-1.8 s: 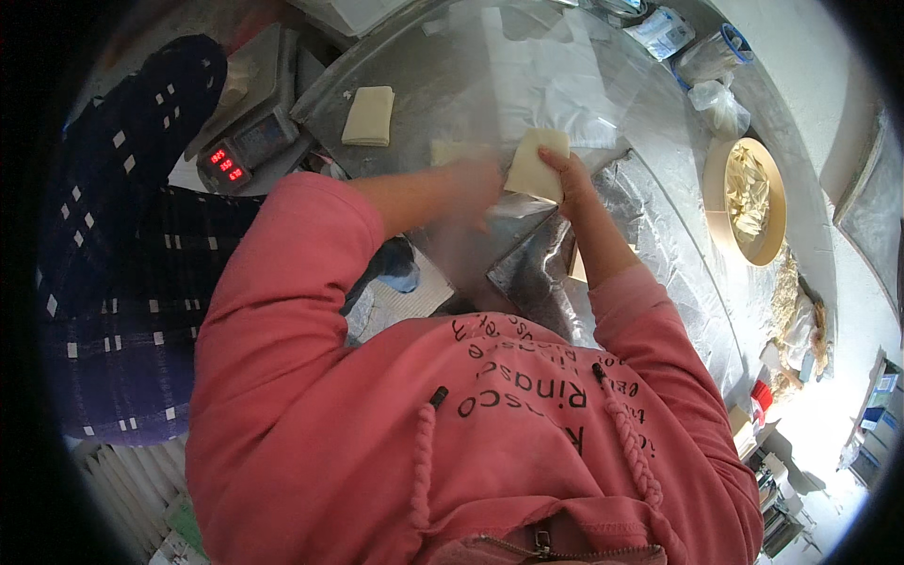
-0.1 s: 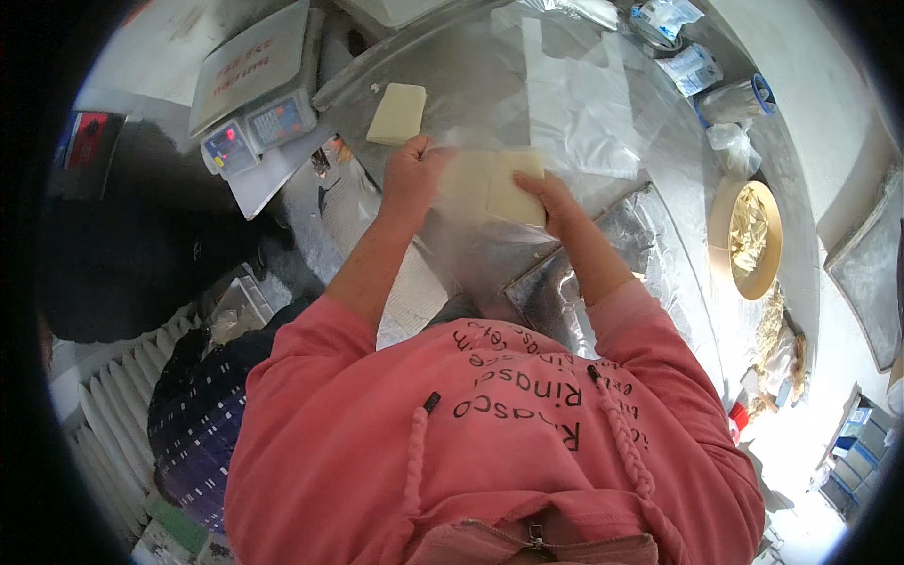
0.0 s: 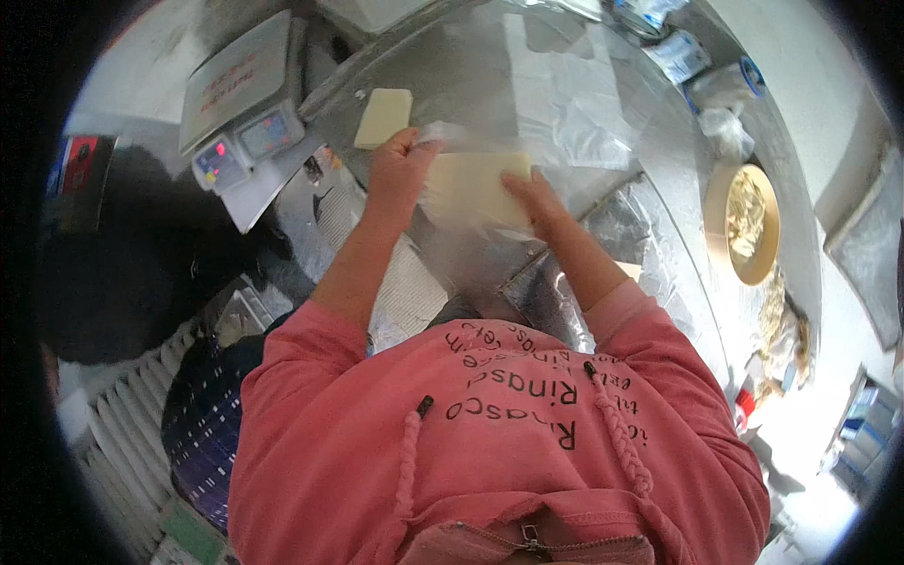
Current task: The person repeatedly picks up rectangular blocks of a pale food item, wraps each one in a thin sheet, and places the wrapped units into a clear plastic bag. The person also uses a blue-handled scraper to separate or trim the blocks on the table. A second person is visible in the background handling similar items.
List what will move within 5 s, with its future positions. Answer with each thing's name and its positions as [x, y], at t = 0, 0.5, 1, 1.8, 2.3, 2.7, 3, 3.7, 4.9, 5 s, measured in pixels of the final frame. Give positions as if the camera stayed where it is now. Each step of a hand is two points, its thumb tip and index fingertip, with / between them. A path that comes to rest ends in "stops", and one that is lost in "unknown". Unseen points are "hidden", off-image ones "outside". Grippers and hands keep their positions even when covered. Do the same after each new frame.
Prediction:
cleaver with blue spine and wooden handle: hidden hidden [703, 472] [703, 472] [703, 472] [703, 472] [695, 456] [716, 463] [685, 424] [685, 424]
grey metal cutting template: hidden [673, 408] [673, 408] [695, 461] [679, 450] [677, 386] [682, 390] [686, 409] [686, 419] [687, 420]
long folded slab of dough sheets: hidden [703, 439] [703, 439] [703, 439] [687, 435] [666, 392] [675, 402] stops
stack of pale dough wrappers: [501, 189] [486, 110] [536, 160] stops
stack of pale dough wrappers: [452, 188] [485, 112] [593, 210] hidden hidden hidden hidden hidden hidden hidden
clear plastic bag: [472, 195] [468, 94] [568, 191] stops
large clear plastic cover sheet: hidden [662, 350] [669, 367] [662, 365] [658, 323] stops
left hand: [435, 145]/[439, 141] [414, 9]/outside [635, 327]/[656, 319] [638, 438]/[653, 429] [715, 411]/[704, 394] [673, 385]/[676, 366] [667, 413]/[693, 394] [683, 398]/[699, 372] [664, 427]/[702, 396] [665, 428]/[703, 397]
right hand: [505, 177]/[507, 176] [471, 130]/[492, 127] [672, 433]/[676, 429] [691, 462]/[686, 457] [668, 465]/[664, 456] [689, 439]/[691, 428] [675, 469]/[677, 473] [689, 478]/[684, 479] [653, 445]/[649, 440] [654, 445]/[649, 441]

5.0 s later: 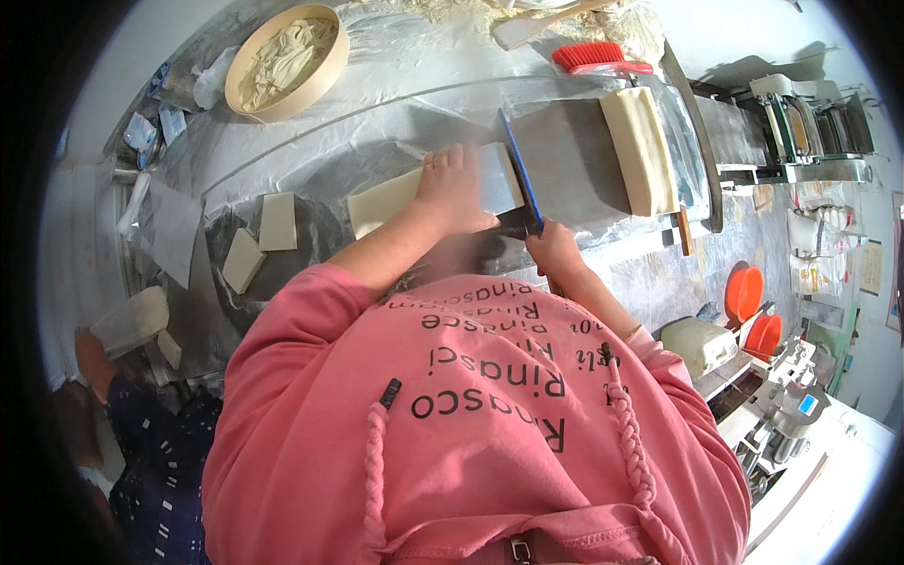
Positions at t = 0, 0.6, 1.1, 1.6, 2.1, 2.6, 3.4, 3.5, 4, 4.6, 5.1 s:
cleaver with blue spine and wooden handle: [521, 177] [529, 172] [525, 170] [518, 169] [517, 176] [479, 170] [464, 194] [461, 198] [467, 198] [462, 183] [473, 180]
grey metal cutting template: [492, 179] [492, 174] [493, 177] [493, 180] [494, 184] [490, 173] [490, 173] [490, 173] [490, 173] [444, 201] [438, 199]
left hand: [488, 218]/[467, 143] [493, 216]/[477, 148] [495, 207]/[482, 161] [498, 207]/[482, 156] [502, 217]/[481, 157] [443, 207]/[449, 184] [438, 139]/[439, 154] [441, 135]/[439, 145] [494, 164]/[491, 144] [439, 233]/[423, 186] [418, 228]/[410, 183]
right hand: [534, 236]/[534, 237] [537, 242]/[542, 247] [545, 240]/[544, 257] [542, 235]/[537, 249] [525, 228]/[526, 240] [516, 244]/[518, 244] [489, 255]/[493, 257] [486, 252]/[489, 255] [483, 245]/[492, 248] [487, 243]/[498, 253] [492, 274]/[499, 261]

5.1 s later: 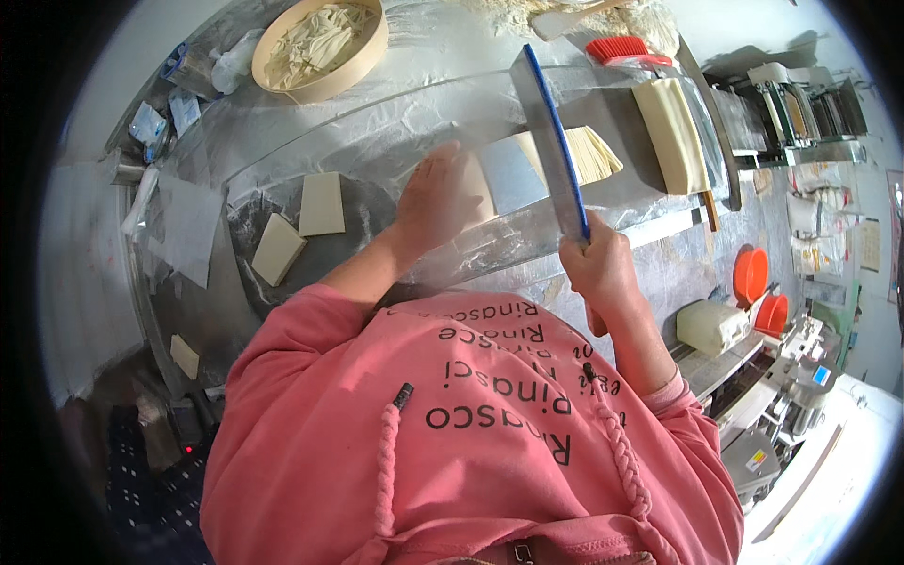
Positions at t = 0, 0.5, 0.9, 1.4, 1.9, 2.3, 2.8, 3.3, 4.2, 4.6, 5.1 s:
cleaver with blue spine and wooden handle: [554, 153] [509, 178] [506, 195] [492, 190] [494, 186] [492, 183] [460, 195] [460, 202] [460, 212] [477, 138] [700, 143]
grey metal cutting template: [511, 174] [511, 174] [511, 174] [511, 174] [447, 174] [471, 189] stops
bunch of dough trimming strips: [593, 154] [593, 154] [593, 154] [593, 154] [593, 154] [593, 154] [593, 154] [593, 154] [593, 154] [593, 154] [617, 133]
handful of folded dough offcuts: hidden hidden hidden hidden hidden hidden hidden hidden [436, 219] [367, 206] [609, 134]
left hand: [484, 203]/[476, 158] [480, 167]/[471, 154] [480, 115]/[479, 138] [514, 175]/[501, 141] [475, 218]/[467, 213] [477, 227]/[461, 182] [431, 230]/[438, 203] [423, 180]/[418, 161] [416, 161]/[417, 171] [361, 192]/[374, 183] [607, 155]/[599, 136]
right hand: [571, 244]/[572, 232] [526, 256]/[526, 256] [521, 262]/[521, 271] [509, 250]/[511, 261] [505, 244]/[508, 256] [509, 241]/[509, 245] [501, 270]/[501, 268] [499, 273]/[500, 269] [481, 265]/[485, 266] [547, 226]/[543, 223] [708, 171]/[712, 158]

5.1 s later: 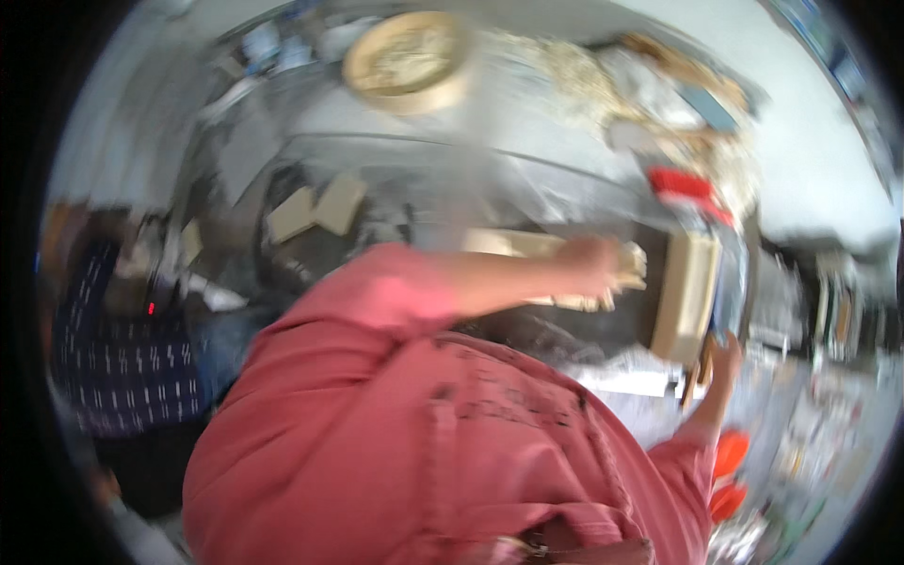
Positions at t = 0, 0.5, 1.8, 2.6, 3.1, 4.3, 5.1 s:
clear plastic bag: hidden [228, 163] [222, 183] [222, 230] [214, 231] [170, 220] [190, 211]
bunch of dough trimming strips: [629, 268] [581, 272] stops
left hand: [603, 286]/[606, 264] [353, 238]/[339, 228] [236, 222]/[243, 218] [237, 245]/[243, 253] [235, 233]/[247, 236] [197, 209]/[187, 207] [165, 236]/[162, 229]
right hand: [715, 342]/[727, 331] [572, 305]/[575, 285] [251, 152]/[256, 157] [226, 184]/[226, 159] [224, 251]/[234, 246] [209, 185]/[214, 187] [259, 187]/[267, 190]

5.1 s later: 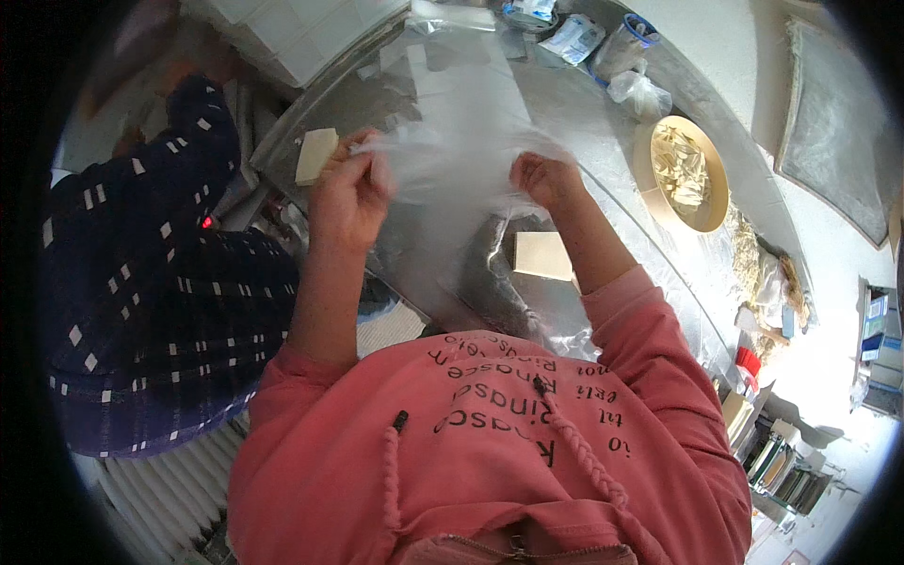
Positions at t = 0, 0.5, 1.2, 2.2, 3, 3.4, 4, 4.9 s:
clear plastic bag: [455, 160] [411, 187] [402, 189] stops
stack of pale dough wrappers: hidden hidden [678, 395] [634, 354] [684, 378] [709, 320] [720, 312] [702, 312]
left hand: [363, 151]/[365, 136] [419, 227]/[423, 206] [655, 332]/[652, 328] [632, 360]/[626, 360] [693, 392]/[693, 361] [726, 324]/[710, 309] [696, 251]/[691, 277] [721, 287]/[710, 299]
right hand: [503, 176]/[503, 182] [448, 226]/[445, 218] [697, 404]/[690, 398] [647, 345]/[637, 342] [699, 379]/[684, 359] [736, 308]/[710, 302] [739, 292]/[725, 282] [718, 302]/[703, 292]

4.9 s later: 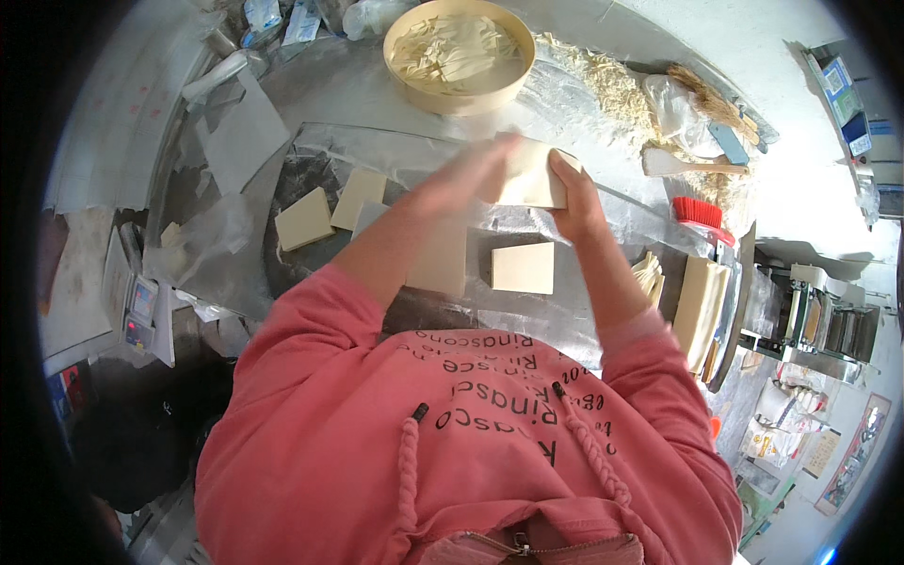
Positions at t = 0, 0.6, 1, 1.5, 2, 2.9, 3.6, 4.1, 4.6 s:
stack of pale dough wrappers: [537, 175] [571, 161] [489, 245] [247, 258] [190, 227] [224, 233] stops
stack of pale dough wrappers: [523, 268] [523, 268] [523, 268] [523, 268] [523, 268] [523, 268] [523, 268] [536, 290] [528, 284]
left hand: [519, 129]/[537, 153] [486, 122]/[526, 157] [460, 215]/[500, 209] [228, 263]/[226, 248] [181, 231]/[205, 207] [218, 263]/[223, 255] [487, 308]/[486, 315] [529, 314]/[529, 321] [517, 339]/[518, 338]
right hand: [561, 151]/[542, 151] [560, 131]/[550, 123] [520, 129]/[496, 127] [238, 254]/[247, 232] [192, 205]/[197, 212] [273, 236]/[276, 219] [519, 227]/[529, 210] [526, 269]/[524, 248] [557, 257]/[565, 243]

